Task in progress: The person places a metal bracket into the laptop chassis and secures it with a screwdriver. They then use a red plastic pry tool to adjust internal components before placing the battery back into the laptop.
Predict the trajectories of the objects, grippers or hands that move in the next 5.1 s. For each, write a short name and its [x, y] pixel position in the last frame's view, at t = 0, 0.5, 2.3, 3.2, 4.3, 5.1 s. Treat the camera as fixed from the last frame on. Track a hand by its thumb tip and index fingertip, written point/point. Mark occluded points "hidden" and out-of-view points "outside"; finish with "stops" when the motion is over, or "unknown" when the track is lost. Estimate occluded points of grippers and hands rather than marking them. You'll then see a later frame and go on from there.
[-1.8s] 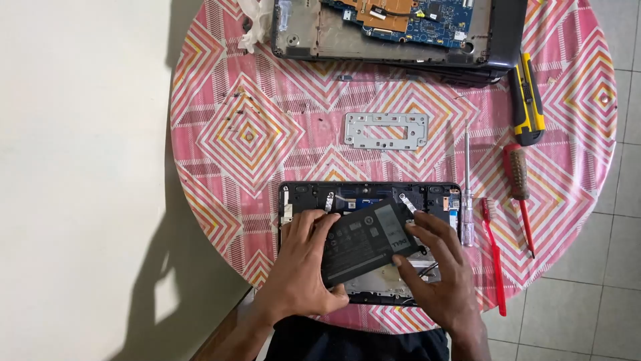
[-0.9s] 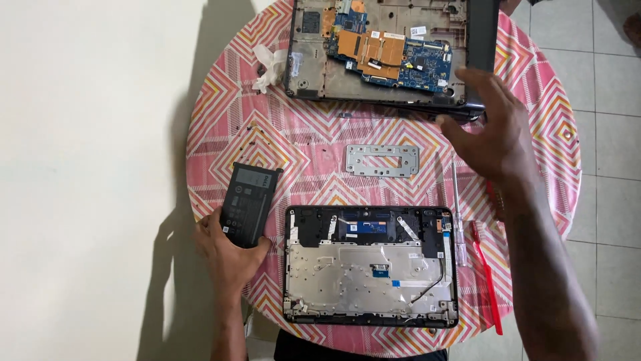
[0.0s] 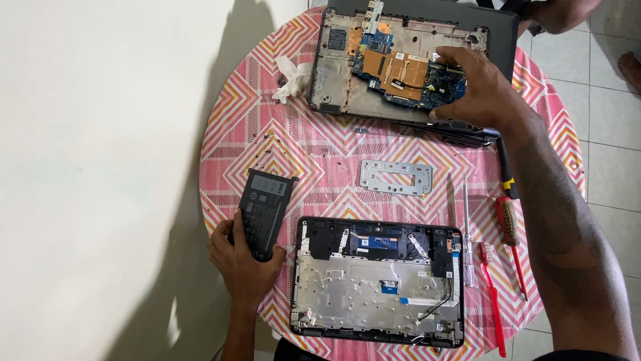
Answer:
black Dell laptop battery: [263, 213] [264, 213] [381, 261] [388, 257] [384, 264] [254, 197]
blue motherboard with copper shield: [408, 75] [414, 68] [415, 83] [440, 103] stops
left hand: [274, 246]/[238, 212] [274, 246]/[240, 212] [355, 297]/[368, 244] [358, 281]/[382, 237] [361, 292]/[380, 247] [259, 233]/[231, 191]
right hand: [437, 116]/[440, 50] [445, 115]/[451, 53] [432, 115]/[449, 65] [418, 282]/[430, 258] [403, 293]/[409, 253] [411, 198]/[415, 159]

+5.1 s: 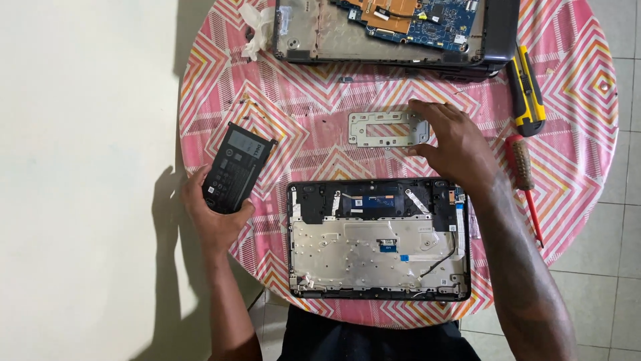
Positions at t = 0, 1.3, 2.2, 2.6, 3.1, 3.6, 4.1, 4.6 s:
silver metal bracket: [389, 129] [371, 209] [367, 201] [367, 201] [367, 198] [368, 198] [369, 199] [371, 208]
left hand: [247, 204]/[209, 165] [342, 232]/[332, 198] [342, 220]/[332, 195] [343, 218]/[332, 193] [342, 218]/[330, 193] [342, 216]/[331, 192] [342, 216]/[332, 193] [341, 217]/[336, 197]
right hand: [407, 150]/[407, 104] [393, 230]/[394, 204] [394, 219]/[391, 194] [393, 219]/[392, 196] [388, 213]/[391, 194] [391, 215]/[399, 200] [396, 215]/[406, 205] [399, 221]/[410, 206]

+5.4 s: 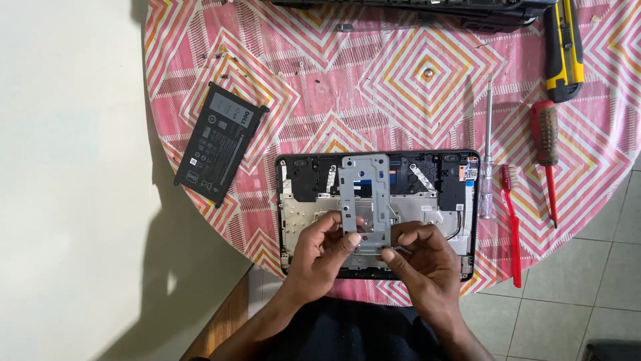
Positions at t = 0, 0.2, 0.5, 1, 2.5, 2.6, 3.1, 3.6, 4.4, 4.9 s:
silver metal bracket: [366, 206] [376, 228] [374, 220] [377, 184] [375, 176] [375, 176] [372, 184] [374, 184] [374, 178] [377, 192]
left hand: [359, 236]/[365, 229] [344, 234]/[361, 217] [343, 215]/[361, 194] [342, 206]/[343, 166] [354, 193]/[345, 161] [360, 202]/[347, 161] [360, 203]/[347, 165] [361, 203]/[351, 169] [361, 199]/[350, 166] [359, 211]/[346, 178]
right hand: [385, 255]/[404, 246] [411, 247]/[430, 206] [403, 242]/[404, 198] [406, 212]/[412, 175] [399, 197]/[407, 177] [396, 199]/[405, 178] [396, 205]/[405, 181] [399, 208]/[407, 189] [402, 199]/[411, 183] [408, 210]/[418, 193]

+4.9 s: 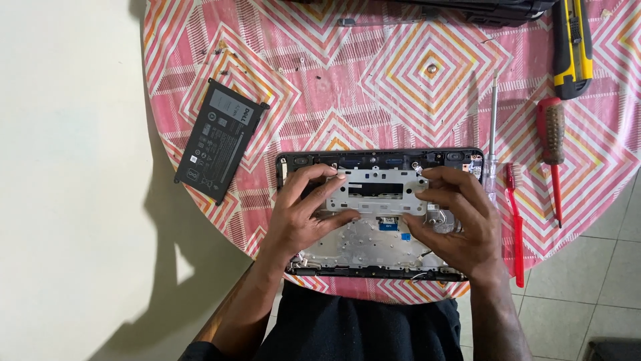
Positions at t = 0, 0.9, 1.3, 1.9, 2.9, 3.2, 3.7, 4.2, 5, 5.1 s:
silver metal bracket: [376, 192] [384, 195] [377, 197] [374, 183] [373, 174] stops
left hand: [357, 211]/[344, 177] [345, 216]/[347, 192] [331, 204]/[342, 184] [354, 210]/[343, 167] [348, 187]/[343, 166] [343, 185]/[342, 166] [344, 188]/[343, 169] [367, 190]/[370, 162] [358, 196]/[365, 167] [356, 192]/[360, 175]
right hand: [407, 209]/[417, 192] [370, 254]/[374, 250] [408, 209]/[412, 196] [416, 203]/[408, 196] [416, 192]/[403, 178] [419, 193]/[404, 177] [419, 196]/[404, 183] [398, 188]/[392, 172] [421, 202]/[417, 190] [449, 201]/[448, 192]

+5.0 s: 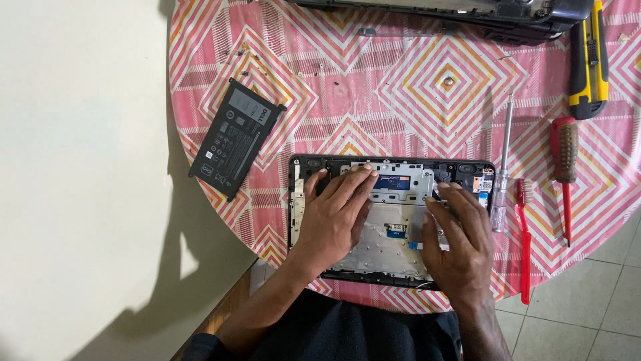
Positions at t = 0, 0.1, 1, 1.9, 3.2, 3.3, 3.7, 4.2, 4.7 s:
red screwdriver with brown grip: [565, 171] [565, 171] [565, 171] [570, 171] [560, 282] [555, 280] [554, 266] [532, 224] [513, 216]
left hand: [368, 202]/[377, 174] [367, 198]/[372, 181] [295, 75]/[298, 69] [372, 220]/[377, 210] [410, 250]/[410, 244] [412, 249]/[411, 245] [416, 245]/[417, 230] [415, 211]/[417, 198] [411, 207]/[416, 196]
right hand: [431, 212]/[428, 200] [458, 213]/[458, 204] [546, 241]/[550, 233] [572, 201]/[587, 162] [476, 254]/outside [474, 251]/outside [476, 248]/outside [492, 213]/[623, 244] [482, 210]/[589, 232]

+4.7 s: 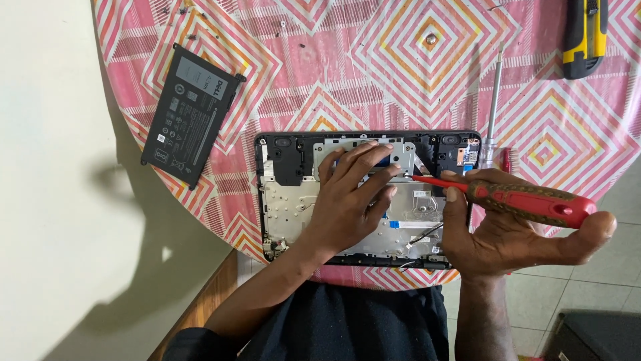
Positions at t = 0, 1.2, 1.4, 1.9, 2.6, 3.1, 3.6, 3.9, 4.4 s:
red screwdriver with brown grip: [506, 198] [453, 222] [455, 212] [449, 217] [439, 217] [447, 220] [440, 216] stops
right hand: [469, 187]/[597, 218] [443, 228]/[499, 250] [492, 249]/[516, 239] [436, 230]/[490, 254] [443, 258]/[480, 256] [429, 240]/[500, 265] [454, 252]/[485, 259] [452, 258]/[476, 252] [426, 246]/[481, 253]

